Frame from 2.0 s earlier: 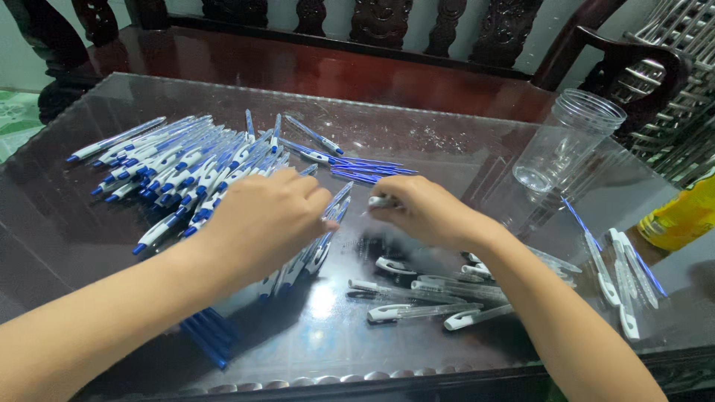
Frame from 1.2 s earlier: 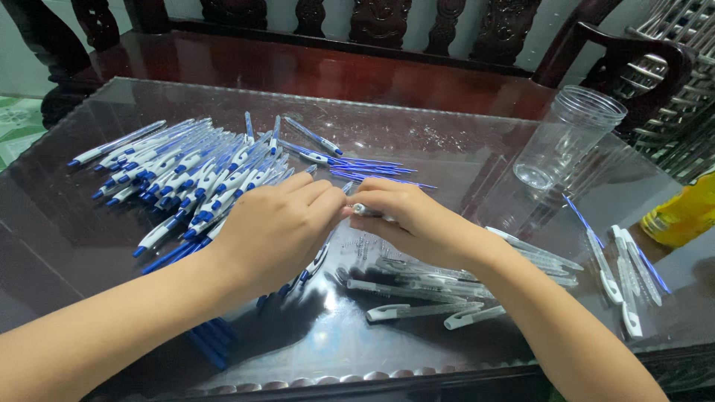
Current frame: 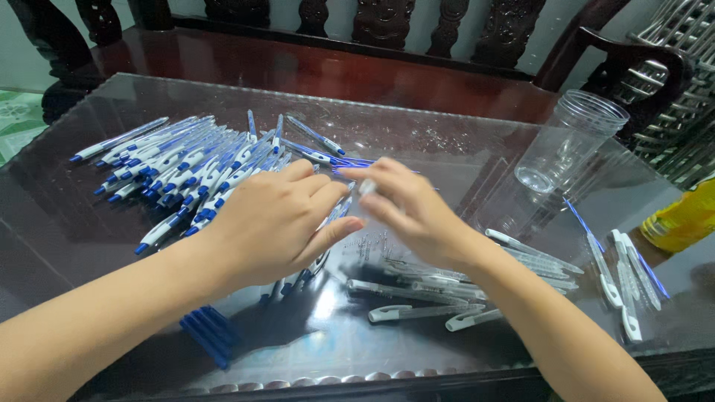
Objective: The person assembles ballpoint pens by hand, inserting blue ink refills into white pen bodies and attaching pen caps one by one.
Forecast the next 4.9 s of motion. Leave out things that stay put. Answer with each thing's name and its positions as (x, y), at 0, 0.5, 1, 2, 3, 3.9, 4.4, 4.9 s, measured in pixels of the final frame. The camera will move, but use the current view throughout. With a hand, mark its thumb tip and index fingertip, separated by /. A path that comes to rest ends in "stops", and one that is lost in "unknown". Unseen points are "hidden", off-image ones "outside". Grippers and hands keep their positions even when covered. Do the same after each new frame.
clear pen barrel with white clip: (371, 191) (438, 191) (445, 190) (394, 189) (407, 210) (421, 203) stops
thin blue ink refill: hidden (371, 181) (376, 184) (359, 180) (348, 208) (349, 198) (349, 203) (347, 205)
left hand: (359, 227)/(325, 211) (345, 219)/(306, 214) (334, 218)/(301, 215) (292, 149)/(311, 168) (335, 214)/(317, 206) (155, 243)/(158, 234) (181, 247)/(162, 235) (156, 255)/(149, 259)
right hand: (366, 196)/(340, 172) (394, 194)/(397, 184) (403, 185)/(407, 184) (381, 194)/(365, 189) (356, 213)/(343, 207) (367, 204)/(362, 198) stops

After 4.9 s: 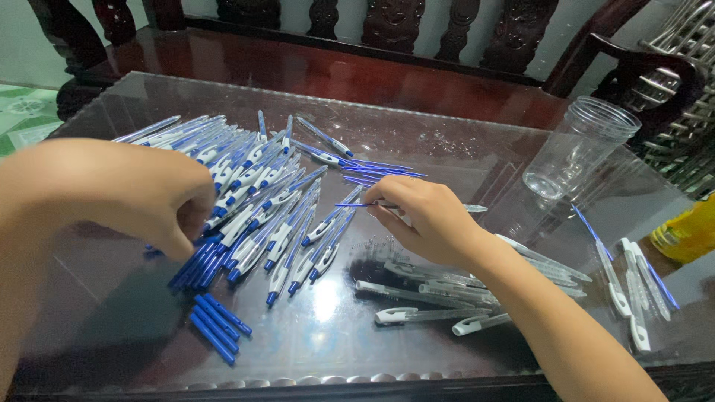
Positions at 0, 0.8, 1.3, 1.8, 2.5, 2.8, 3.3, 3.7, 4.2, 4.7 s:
clear pen barrel with white clip: (430, 207) (431, 208) (431, 208) (435, 207) (408, 207) (398, 192) (377, 199) (346, 176) hidden hidden
clear pen barrel with white clip: (542, 258) (542, 258) (542, 258) (542, 258) (542, 258) (542, 258) (542, 258) (542, 258) (532, 253) (409, 220)
blue pen plunger cap: hidden (311, 213) (311, 209) (314, 208) (345, 192) (346, 188) (342, 198) hidden hidden hidden
left hand: (169, 249)/(162, 254) (300, 224)/(297, 215) (293, 219)/(294, 214) (298, 216)/(295, 214) (336, 200)/(331, 192) (319, 195)/(345, 185) (350, 206)/(305, 208) (308, 177)/(306, 193) (198, 198)/(213, 209) (276, 198)/(275, 206)
right hand: (374, 209)/(368, 204) (374, 211)/(366, 208) (373, 211)/(367, 207) (375, 205)/(369, 203) (377, 204)/(355, 184) (374, 197)/(378, 179) (372, 205)/(362, 184) (389, 203)/(384, 146) (518, 242)/(518, 241) (383, 241)/(382, 227)

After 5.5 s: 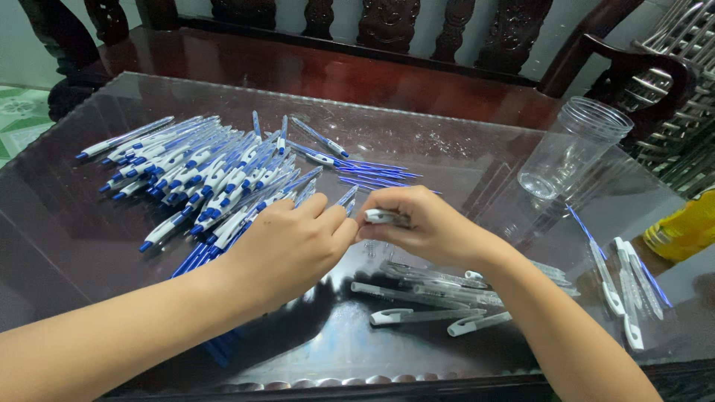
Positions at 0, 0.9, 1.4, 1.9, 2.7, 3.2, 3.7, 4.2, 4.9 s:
clear pen barrel with white clip: (397, 219) (389, 227) (432, 176) (428, 180) (424, 190) (402, 217) (418, 193) (415, 193) (396, 208)
thin blue ink refill: hidden hidden (373, 184) (381, 183) (372, 175) (372, 196) (370, 174) (374, 186) (347, 199)
left hand: (330, 237)/(326, 237) (342, 225)/(328, 227) (340, 207)/(299, 212) (331, 212)/(294, 212) (319, 174)/(338, 166) (317, 192)/(342, 191) (314, 175)/(338, 169) (330, 184)/(337, 180) (310, 240)/(264, 224)
right hand: (355, 234)/(356, 235) (357, 220)/(354, 247) (395, 186)/(400, 186) (418, 181)/(421, 186) (403, 197)/(393, 206) (373, 224)/(363, 211) (399, 198)/(389, 199) (393, 198)/(386, 199) (378, 213)/(366, 201)

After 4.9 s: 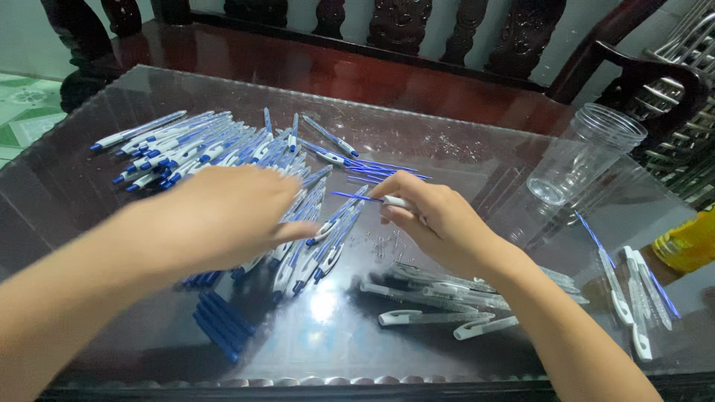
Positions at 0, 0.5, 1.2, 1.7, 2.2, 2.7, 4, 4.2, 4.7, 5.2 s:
clear pen barrel with white clip: (409, 205) (408, 217) (417, 215) (420, 206) (432, 189) (412, 201) hidden hidden hidden hidden
clear pen barrel with white clip: (510, 255) (510, 255) (510, 255) (510, 255) (510, 255) (510, 255) (510, 255) (528, 259) (400, 210) (391, 216)
thin blue ink refill: (356, 197) (353, 216) (359, 206) (366, 193) (387, 172) hidden hidden hidden hidden hidden
blue pen plunger cap: hidden hidden (336, 167) (334, 162) (353, 154) (362, 175) hidden hidden hidden hidden
left hand: (318, 236)/(272, 218) (184, 233)/(194, 232) (338, 161)/(352, 144) (337, 158)/(345, 142) (336, 144)/(341, 149) (350, 171)/(348, 175) (221, 188)/(235, 203) (204, 198)/(227, 219) (313, 195)/(287, 200) (356, 242)/(333, 231)
right hand: (388, 211)/(375, 199) (379, 221)/(371, 215) (384, 215)/(377, 203) (388, 203)/(383, 196) (402, 185)/(401, 177) (398, 200)/(371, 175) (512, 252)/(505, 246) (500, 260)/(502, 254) (377, 235)/(376, 217) (364, 228)/(371, 225)

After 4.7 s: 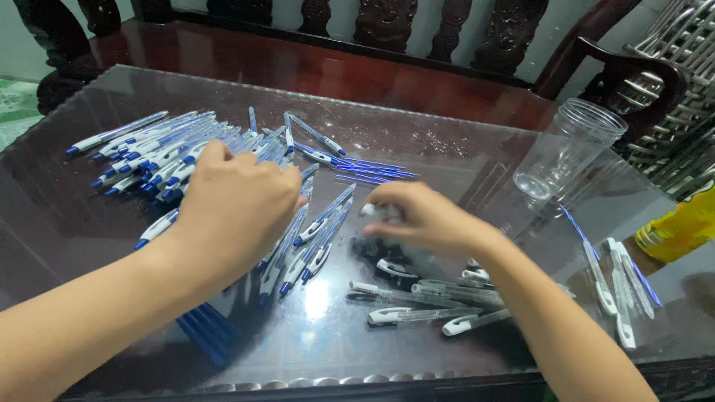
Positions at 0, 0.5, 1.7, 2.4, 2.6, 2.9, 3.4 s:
clear pen barrel with white clip: (382, 211) (375, 217) (397, 220) (439, 183) (442, 184) (425, 175) (417, 183)
thin blue ink refill: hidden hidden hidden (390, 184) (391, 185) (372, 172) (356, 168)
left hand: (299, 196)/(272, 203) (343, 243)/(320, 232) (355, 221)/(330, 240) (333, 206)/(301, 217) (332, 209)/(301, 216) (338, 202)/(328, 175) (313, 169)/(304, 171)
right hand: (365, 235)/(364, 217) (351, 228)/(358, 225) (356, 221)/(348, 214) (423, 188)/(436, 190) (427, 191)/(438, 192) (407, 185)/(412, 180) (396, 189)/(395, 181)

